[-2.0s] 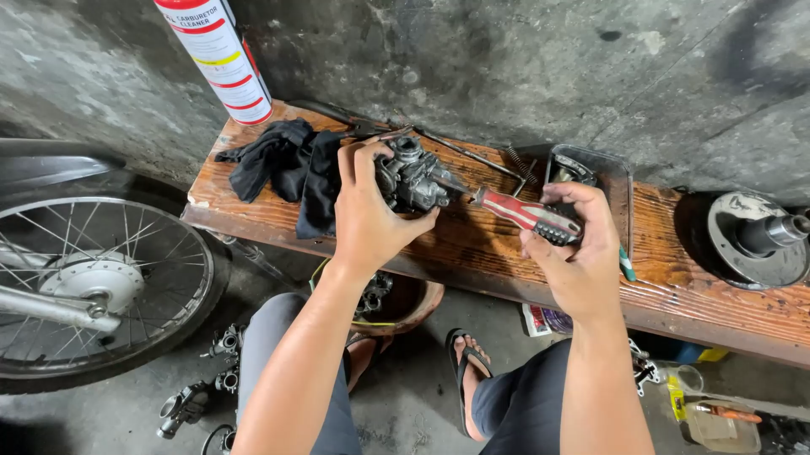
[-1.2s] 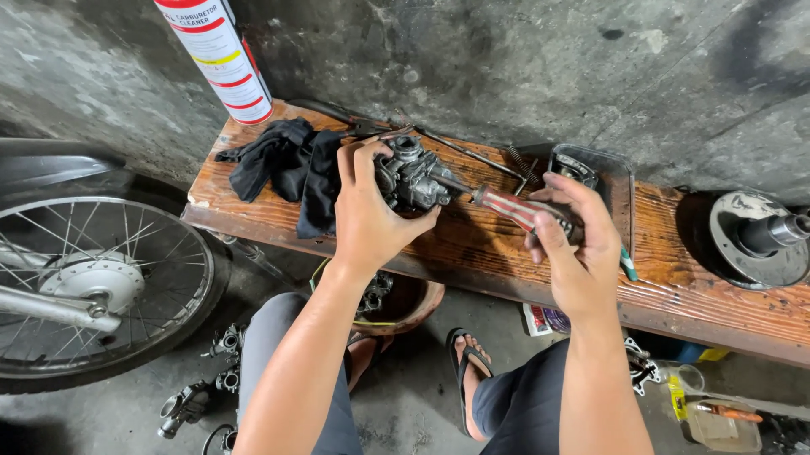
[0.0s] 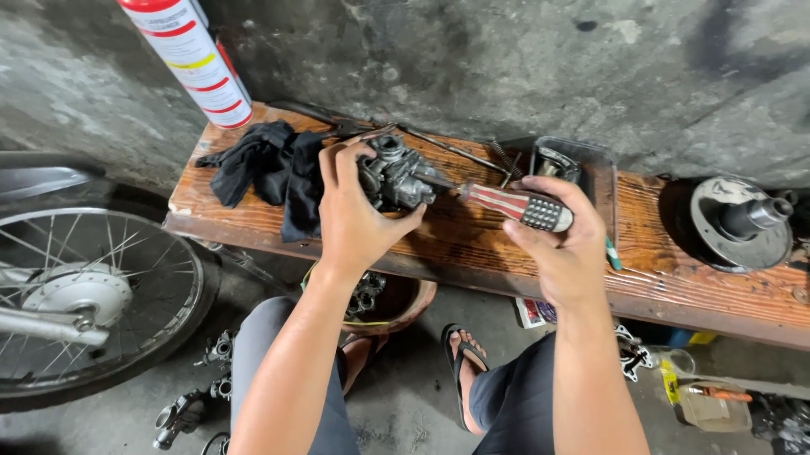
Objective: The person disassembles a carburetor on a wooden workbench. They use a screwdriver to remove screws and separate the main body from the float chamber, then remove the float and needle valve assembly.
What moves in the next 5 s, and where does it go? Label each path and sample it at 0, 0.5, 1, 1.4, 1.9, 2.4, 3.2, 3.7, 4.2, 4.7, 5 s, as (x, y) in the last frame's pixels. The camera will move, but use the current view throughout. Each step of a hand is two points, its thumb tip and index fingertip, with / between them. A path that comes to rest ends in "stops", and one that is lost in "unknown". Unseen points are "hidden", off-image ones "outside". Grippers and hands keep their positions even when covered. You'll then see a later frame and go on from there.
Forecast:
metal carburetor body: (390, 173) (386, 172) (387, 180) (387, 182) (389, 181) (391, 182) (384, 179) (386, 183) (398, 185) (406, 185) (405, 184)
red flag-pattern screwdriver: (499, 201) (491, 199) (495, 204) (492, 210) (492, 209) (497, 205) (494, 167) (438, 149) stops
left hand: (420, 209)/(371, 158) (418, 208)/(364, 159) (419, 216)/(369, 168) (416, 215)/(368, 167) (415, 216)/(371, 167) (422, 214)/(373, 165) (415, 212)/(361, 169) (415, 218)/(362, 181) (422, 219)/(378, 181) (416, 217)/(386, 186) (429, 214)/(387, 183)
right hand: (500, 224)/(530, 181) (502, 220)/(536, 176) (498, 219)/(550, 170) (503, 225)/(545, 168) (508, 213)/(553, 161) (536, 206)/(550, 177) (510, 177)/(520, 169) (454, 163)/(453, 148) (430, 186)/(430, 179) (421, 193)/(431, 197) (423, 198)/(428, 192)

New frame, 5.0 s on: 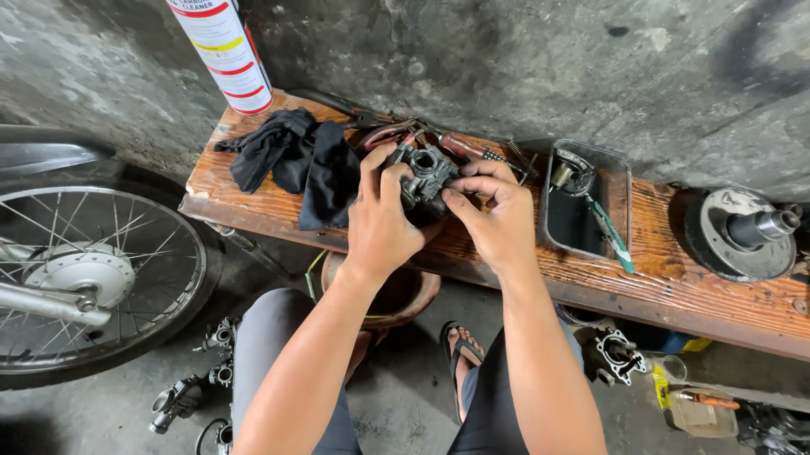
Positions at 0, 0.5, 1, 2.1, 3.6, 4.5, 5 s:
left hand: (446, 209)/(409, 177) (443, 212)/(406, 177) (444, 213)/(408, 177) (440, 218)/(406, 179) (458, 207)/(415, 173) (453, 205)/(418, 178) (458, 195)/(419, 179)

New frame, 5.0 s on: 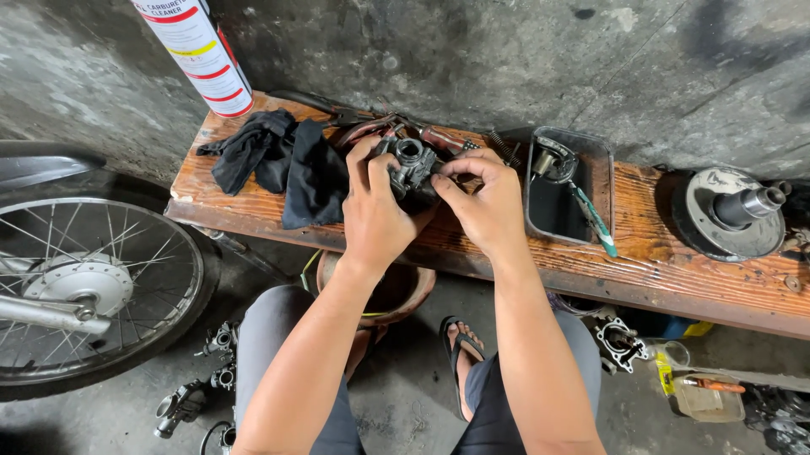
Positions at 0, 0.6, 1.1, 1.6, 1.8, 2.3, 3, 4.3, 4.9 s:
metal carburetor body: (411, 168) (410, 169) (412, 168) (411, 167) (411, 167) (406, 168) (381, 157) (393, 162) (392, 160)
metal float bowl cover: (423, 191) (422, 192) (423, 190) (424, 188) (424, 189) (427, 180) (409, 167) (427, 175) (439, 176)
small metal screw: hidden hidden hidden (438, 173) (439, 173) (467, 169) hidden hidden hidden
left hand: (436, 185)/(396, 171) (438, 193)/(394, 170) (430, 200)/(394, 171) (432, 197)/(393, 169) (431, 196)/(395, 170) (437, 203)/(391, 171) (421, 184)/(358, 164) (425, 200)/(372, 164) (436, 198)/(372, 161)
right hand: (434, 180)/(440, 173) (437, 180)/(440, 173) (437, 179)/(443, 174) (437, 180)/(442, 175) (437, 179)/(442, 174) (467, 176)/(466, 167) (456, 191)/(456, 190) (415, 199)/(444, 155) (427, 201)/(453, 152)

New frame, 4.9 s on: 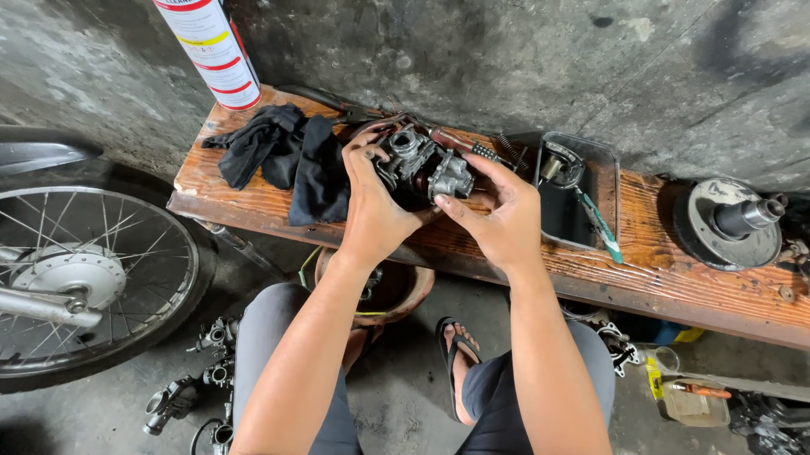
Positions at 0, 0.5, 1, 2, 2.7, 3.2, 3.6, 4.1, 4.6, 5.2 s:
metal carburetor body: (405, 161) (404, 163) (391, 155) (366, 148) (397, 151) (397, 152) (397, 153) (397, 154) (408, 153) (423, 156)
metal float bowl cover: (452, 178) (465, 178) (512, 157) (476, 153) (571, 155) (582, 134) (565, 146) (599, 147) (665, 170) (641, 182)
left hand: (447, 200)/(385, 161) (435, 199)/(379, 163) (417, 179)/(357, 158) (400, 170)/(329, 156) (428, 177)/(358, 158) (422, 176)/(357, 157) (425, 178)/(357, 159) (427, 180)/(357, 158) (433, 176)/(372, 155) (447, 183)/(386, 152)
right hand: (439, 203)/(466, 155) (456, 200)/(476, 157) (520, 175)/(529, 136) (463, 173)/(506, 124) (555, 171)/(592, 135) (563, 142)/(603, 120) (566, 182)/(604, 112) (583, 165)/(623, 125) (661, 173)/(685, 163) (624, 183)/(657, 170)

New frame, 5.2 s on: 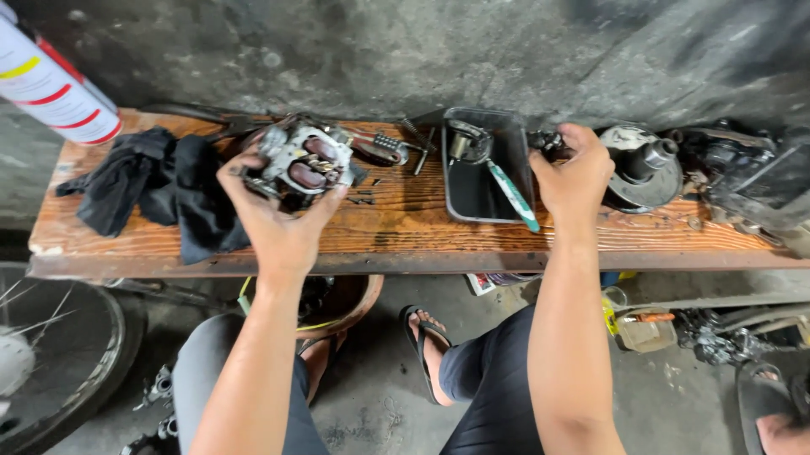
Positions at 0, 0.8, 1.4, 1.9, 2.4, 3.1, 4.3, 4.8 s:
metal carburetor body: (304, 164) (294, 166) (237, 164) (244, 170) (259, 166) (270, 173) (271, 166) (284, 157)
thin gray-handled screwdriver: (356, 173) (356, 173) (356, 173) (345, 165) (357, 171) (359, 148) (382, 144) (367, 149)
left hand: (339, 188)/(260, 167) (301, 193)/(263, 158) (266, 192)/(193, 155) (284, 201)/(194, 160) (281, 199)/(222, 154) (261, 200)/(245, 159) (290, 191)/(239, 162) (271, 182)/(246, 172)
right hand: (533, 148)/(561, 130) (390, 183)/(403, 130) (350, 178)/(350, 157) (344, 176)/(345, 156) (344, 172)/(347, 150) (358, 147)/(354, 141) (343, 179)/(350, 150) (309, 178)/(341, 132)

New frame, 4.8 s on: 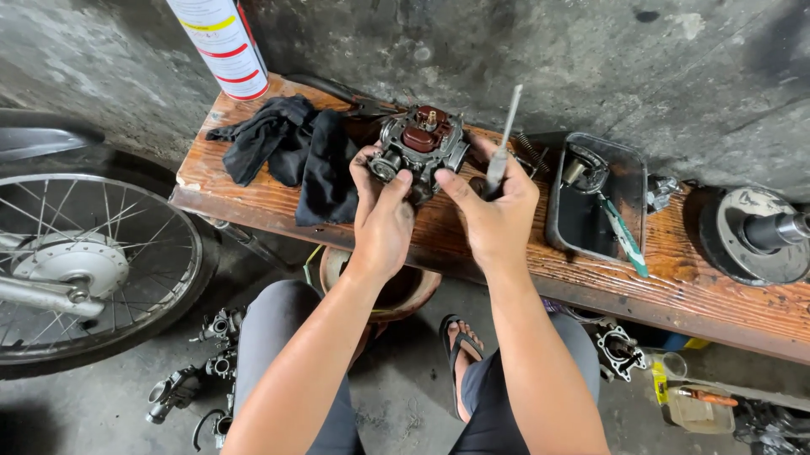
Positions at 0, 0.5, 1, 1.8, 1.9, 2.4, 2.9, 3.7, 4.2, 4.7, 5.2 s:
metal carburetor body: (420, 148) (436, 173) (418, 192) (419, 170) (419, 173) (425, 176) (432, 179) (432, 179) (432, 181) (440, 185) (438, 188)
thin gray-handled screwdriver: (500, 157) (523, 153) (500, 160) (464, 178) (459, 177) (463, 177) (466, 177) (465, 181) (470, 185) (494, 179) (492, 183)
left hand: (404, 168)/(380, 154) (402, 165)/(374, 123) (448, 225)/(434, 142) (448, 187)/(412, 142) (450, 193)/(412, 146) (455, 192)/(431, 142) (457, 194)/(436, 147) (457, 197)/(429, 154) (461, 206)/(425, 160) (415, 164)/(434, 146) (422, 153)/(430, 149)
right hand: (439, 172)/(478, 135) (470, 166)/(494, 129) (449, 186)/(466, 141) (470, 188)/(462, 169) (470, 187)/(459, 170) (471, 181)/(465, 165) (467, 183)/(465, 169) (471, 185)/(464, 171) (466, 182)/(459, 169) (469, 186)/(468, 167) (451, 195)/(464, 161)

